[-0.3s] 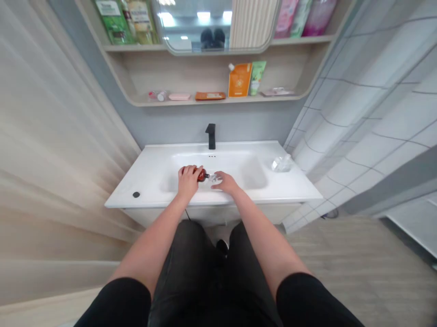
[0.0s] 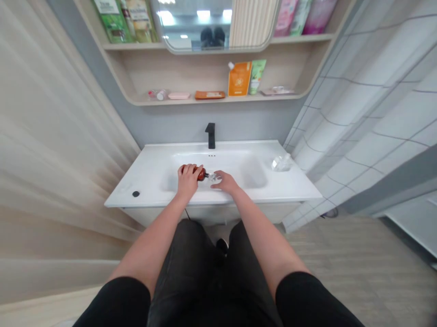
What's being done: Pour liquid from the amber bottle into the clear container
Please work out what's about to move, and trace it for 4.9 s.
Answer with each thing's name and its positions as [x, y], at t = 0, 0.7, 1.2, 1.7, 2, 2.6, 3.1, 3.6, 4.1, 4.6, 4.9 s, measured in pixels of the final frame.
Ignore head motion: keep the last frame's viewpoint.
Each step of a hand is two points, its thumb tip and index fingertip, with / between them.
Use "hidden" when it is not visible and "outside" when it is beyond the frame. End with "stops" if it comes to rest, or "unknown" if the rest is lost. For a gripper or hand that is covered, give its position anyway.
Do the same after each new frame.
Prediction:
amber bottle: [194, 173] [193, 171] [193, 171] [193, 170] [193, 170] [193, 169] [194, 166] [196, 163] [198, 160] [202, 154] [205, 152]
left hand: [196, 177]/[203, 166] [195, 177]/[204, 166] [196, 177]/[204, 166] [196, 177]/[205, 167] [196, 177]/[205, 167] [196, 175]/[205, 166] [197, 172]/[206, 164] [198, 170]/[208, 162] [201, 168]/[211, 161] [205, 164]/[215, 159] [208, 163]/[219, 158]

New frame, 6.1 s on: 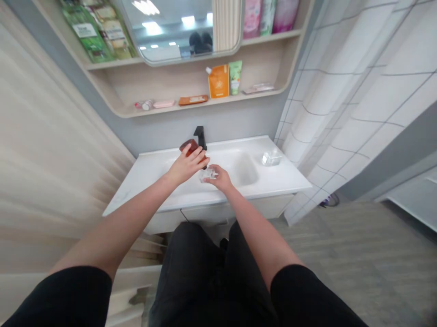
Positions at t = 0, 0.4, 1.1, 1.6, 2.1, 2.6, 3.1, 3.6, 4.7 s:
amber bottle: [193, 153] [193, 152] [180, 181] [177, 182] [177, 183] [195, 189] [217, 204] [212, 210] [214, 213]
clear container: [208, 174] [208, 175] [209, 175] [253, 173] [278, 175] stops
black bottle cap: [131, 202] [131, 202] [131, 202] [131, 202] [131, 202] [131, 202] [142, 199] [154, 195] [193, 210]
left hand: [199, 165]/[210, 161] [199, 165]/[209, 161] [187, 184]/[176, 174] [184, 184]/[174, 175] [184, 184]/[173, 175] [201, 193]/[189, 179] [139, 199]/[136, 193] [157, 198]/[157, 195] [196, 215]/[198, 199]
right hand: [203, 180]/[208, 168] [203, 180]/[208, 168] [205, 178]/[211, 169] [246, 175]/[257, 168] [269, 175]/[287, 172] [215, 205]/[218, 182] [215, 215]/[219, 192] [212, 222]/[211, 198] [217, 223]/[212, 198]

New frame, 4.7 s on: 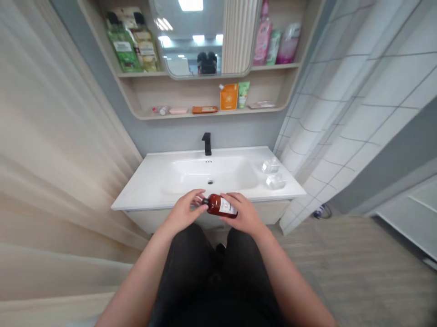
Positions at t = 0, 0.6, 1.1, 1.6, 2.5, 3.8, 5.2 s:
amber bottle: [222, 206] [230, 214] [305, 163] [287, 166] stops
clear container: [275, 182] [275, 182] [275, 182] [275, 182] [265, 179] [212, 179] [213, 179]
black bottle cap: [204, 202] [211, 209] [319, 153] [293, 157] stops
white pump top: hidden hidden hidden hidden hidden [195, 168] [209, 175]
left hand: [205, 207]/[208, 194] [210, 211]/[214, 207] [191, 189]/[189, 191] [192, 190]/[189, 194] [191, 191]/[189, 194] [199, 166]/[198, 167] [207, 176]/[210, 170]
right hand: [222, 217]/[220, 193] [231, 229]/[227, 202] [299, 165]/[311, 158] [283, 170]/[291, 162] [257, 182]/[270, 176] [208, 185]/[212, 174] [209, 186]/[212, 175]

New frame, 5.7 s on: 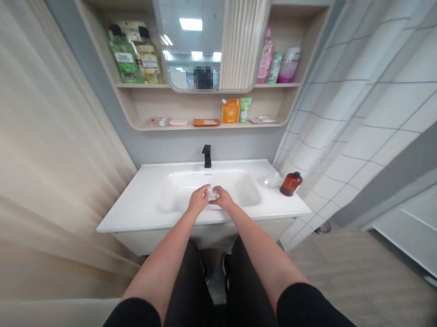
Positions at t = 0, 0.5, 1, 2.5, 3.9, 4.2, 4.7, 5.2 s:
amber bottle: [290, 184] [290, 184] [290, 184] [290, 184] [290, 184] [290, 184] [290, 184] [296, 204]
clear container: [213, 195] [213, 195] [213, 196] [214, 196] hidden [276, 195] stops
black bottle cap: [297, 174] [297, 174] [297, 174] [297, 174] [297, 174] [297, 174] [297, 174] [302, 187]
white pump top: [210, 191] [209, 191] [209, 191] [206, 191] hidden [280, 189] [280, 189] hidden
left hand: [208, 192]/[211, 185] [210, 192]/[211, 186] [208, 192]/[211, 186] [208, 192]/[209, 185] [192, 206]/[189, 208] [192, 207]/[189, 208] [192, 207]/[189, 208] [192, 202]/[192, 203]

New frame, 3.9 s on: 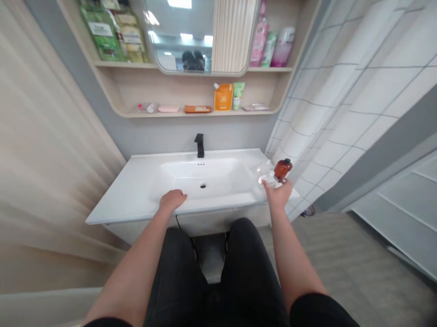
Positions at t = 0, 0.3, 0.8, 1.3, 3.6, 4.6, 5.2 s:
amber bottle: [282, 170] [282, 170] [282, 170] [286, 187] [290, 181] [290, 177] [290, 177]
clear container: hidden [267, 181] [267, 181] [267, 181] [267, 181] [265, 182] [219, 186]
black bottle cap: [287, 161] [287, 161] [287, 161] [292, 172] [127, 192] stops
white pump top: hidden [271, 175] [271, 175] hidden hidden hidden [220, 179]
left hand: [186, 195]/[183, 197] [186, 195]/[183, 197] [185, 195]/[183, 197] [185, 191]/[186, 192] [131, 193]/[127, 191] [132, 194]/[126, 191] [185, 194]/[180, 180]

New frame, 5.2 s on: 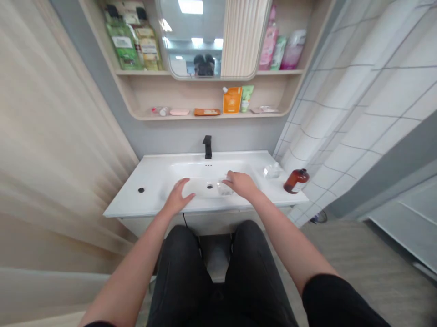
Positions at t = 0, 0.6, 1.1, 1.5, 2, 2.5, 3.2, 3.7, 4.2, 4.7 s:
clear container: [225, 187] [211, 187] [211, 192] stops
white pump top: [227, 180] [212, 181] [211, 185] [209, 186] [209, 186] [209, 186] [210, 187] [206, 178] [204, 178] [197, 182]
left hand: [192, 193]/[188, 180] [214, 194]/[209, 182] [212, 187]/[213, 183] [212, 191]/[209, 185] [213, 192]/[210, 186] [213, 192]/[210, 185] [212, 192]/[209, 186] [212, 184]/[210, 175] [210, 182]/[206, 177] [204, 184]/[201, 180]
right hand: [224, 181]/[228, 179] [213, 194]/[212, 179] [212, 198]/[212, 187] stops

